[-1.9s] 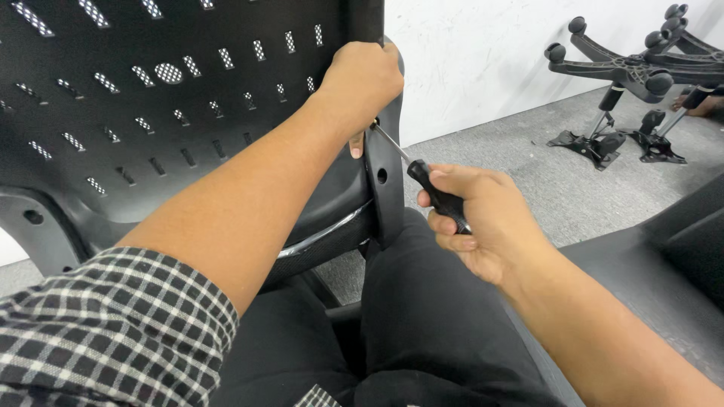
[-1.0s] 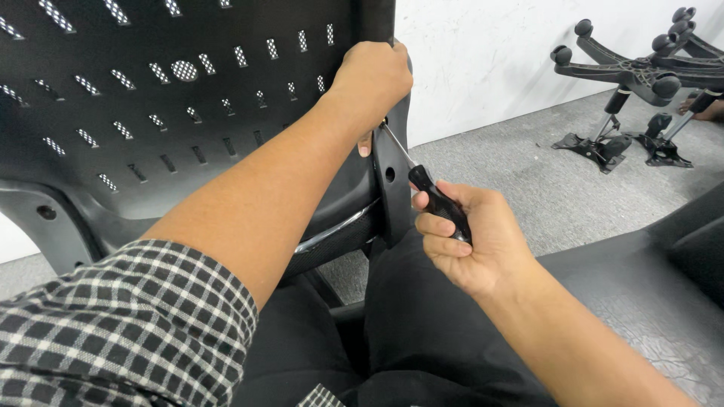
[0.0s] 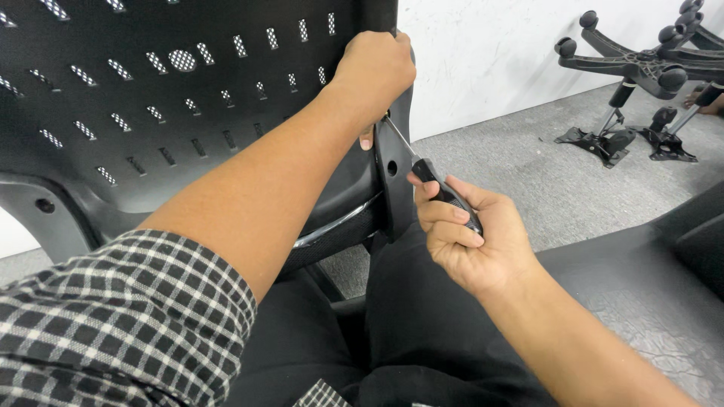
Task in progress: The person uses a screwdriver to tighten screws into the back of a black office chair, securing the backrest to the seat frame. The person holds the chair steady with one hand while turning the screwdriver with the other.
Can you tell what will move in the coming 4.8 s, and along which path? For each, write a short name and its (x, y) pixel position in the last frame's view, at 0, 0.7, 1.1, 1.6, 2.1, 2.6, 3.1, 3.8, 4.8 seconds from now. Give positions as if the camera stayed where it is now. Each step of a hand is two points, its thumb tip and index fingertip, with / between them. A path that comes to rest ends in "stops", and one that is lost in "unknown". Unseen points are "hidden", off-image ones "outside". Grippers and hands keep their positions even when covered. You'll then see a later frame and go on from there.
black-handled screwdriver: (430, 177) (434, 162) (438, 164) (432, 160) (446, 167) (441, 171) (441, 165) (440, 141) (434, 172)
small brass screw: (387, 114) (386, 112) (386, 113) (384, 116) (390, 116) (389, 112) (388, 105) (392, 95) (383, 113)
left hand: (365, 104)/(385, 67) (351, 130)/(377, 72) (353, 141)/(376, 75) (350, 129)/(380, 71) (360, 132)/(382, 73) (374, 156)/(401, 74) (396, 111)/(379, 110) (399, 113)/(383, 109) (415, 138)/(367, 114)
right hand: (450, 175)/(421, 177) (440, 177)/(434, 152) (464, 165)/(427, 168) (442, 166)/(435, 169) (459, 173)/(450, 168) (465, 169)/(448, 177) (459, 164)/(452, 175) (452, 146)/(441, 145) (447, 176)/(430, 181)

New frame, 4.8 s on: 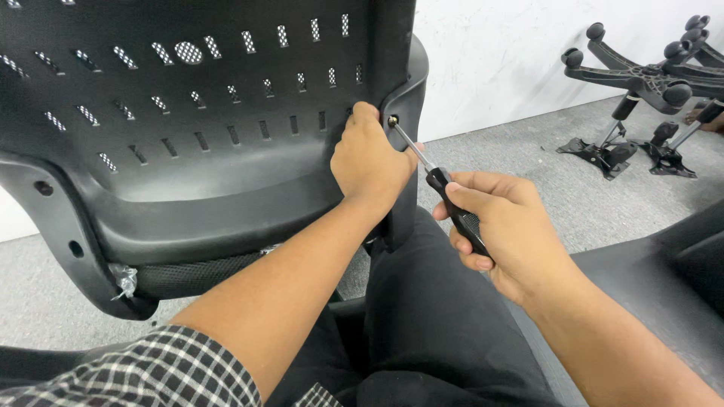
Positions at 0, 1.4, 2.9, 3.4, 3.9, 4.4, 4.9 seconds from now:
left hand: (420, 147)/(375, 120) (415, 157)/(376, 116) (409, 135)/(395, 123) (401, 137)/(384, 113) (402, 135)/(394, 114) (405, 135)/(376, 110) (398, 134)/(391, 117)
right hand: (453, 187)/(434, 190) (449, 192)/(438, 204) (465, 182)/(452, 192) (463, 184)/(451, 197) (462, 189)/(451, 199) (463, 191)/(442, 198) (463, 192)/(444, 196)

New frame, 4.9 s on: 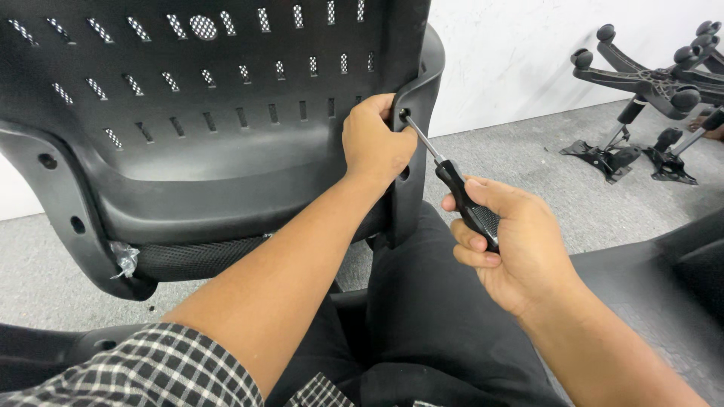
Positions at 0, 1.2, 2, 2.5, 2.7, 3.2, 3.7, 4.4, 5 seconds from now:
right hand: (477, 186)/(457, 190) (442, 187)/(444, 167) (453, 191)/(452, 172) (472, 169)/(452, 177) (459, 179)/(448, 174) (456, 177)/(441, 173) (447, 190)/(449, 150) (466, 168)/(456, 177) (450, 187)/(451, 149)

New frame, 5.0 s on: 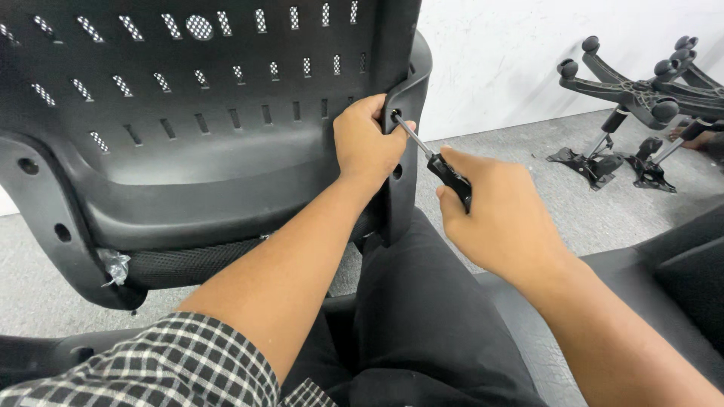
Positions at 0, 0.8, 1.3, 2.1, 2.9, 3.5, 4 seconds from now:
left hand: (413, 125)/(394, 119) (412, 126)/(390, 121) (413, 129)/(407, 120) (417, 128)/(403, 108) (412, 130)/(398, 112) (413, 132)/(398, 118) (417, 140)/(395, 116)
right hand: (443, 189)/(444, 152) (445, 194)/(447, 158) (461, 176)/(450, 181) (441, 188)/(440, 153) (449, 187)/(446, 148) (462, 173)/(449, 186) (434, 198)/(439, 153)

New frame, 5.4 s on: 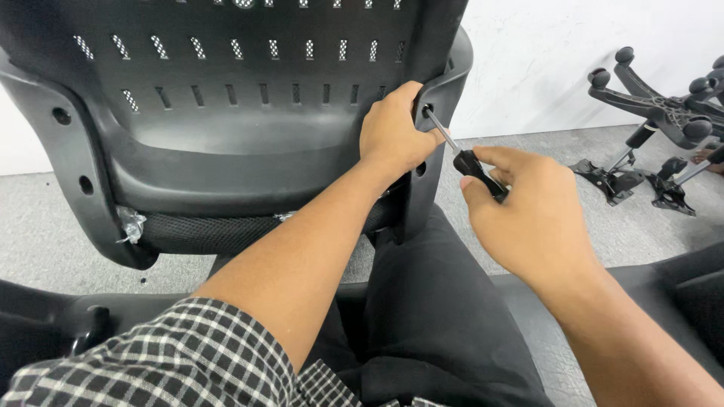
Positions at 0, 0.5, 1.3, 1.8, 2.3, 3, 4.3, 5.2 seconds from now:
black-handled screwdriver: (466, 163) (464, 174) (453, 155) (461, 175) (458, 180) (459, 181) (462, 189) (463, 183)
left hand: (444, 135)/(424, 109) (447, 135)/(425, 103) (442, 133)/(422, 94) (446, 136)/(423, 97) (463, 152)/(419, 92) (463, 153)/(419, 93) (453, 149)/(418, 92) (451, 149)/(421, 96)
right hand: (471, 184)/(469, 163) (487, 176)/(472, 188) (470, 188)/(472, 160) (476, 204)/(460, 177) (475, 203)/(455, 196) (477, 200)/(455, 199) (493, 205)/(445, 213) (490, 202)/(448, 208)

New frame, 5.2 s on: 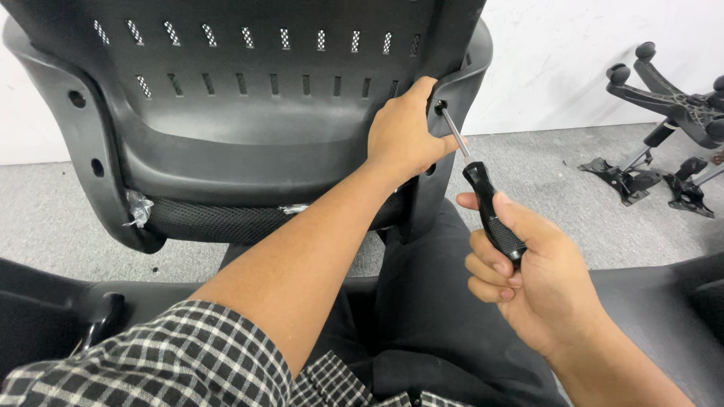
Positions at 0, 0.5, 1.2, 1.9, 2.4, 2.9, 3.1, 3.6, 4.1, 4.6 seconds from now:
black-handled screwdriver: (477, 179) (475, 177) (476, 175) (483, 168) (478, 170) (478, 170) (482, 168) (482, 160) (494, 151) (487, 162)
left hand: (464, 144)/(435, 88) (463, 145)/(433, 89) (456, 142)/(430, 92) (459, 144)/(433, 88) (455, 140)/(430, 88) (462, 136)/(442, 106) (457, 133)/(444, 107) (454, 134)/(437, 106) (458, 127)/(440, 88) (454, 128)/(436, 89)
right hand: (505, 199)/(461, 205) (501, 199)/(456, 202) (474, 208)/(496, 218) (516, 170)/(470, 179) (477, 195)/(493, 210) (506, 182)/(464, 201) (515, 175)/(467, 179) (498, 173)/(471, 187) (501, 180)/(507, 177) (514, 167)/(472, 170)

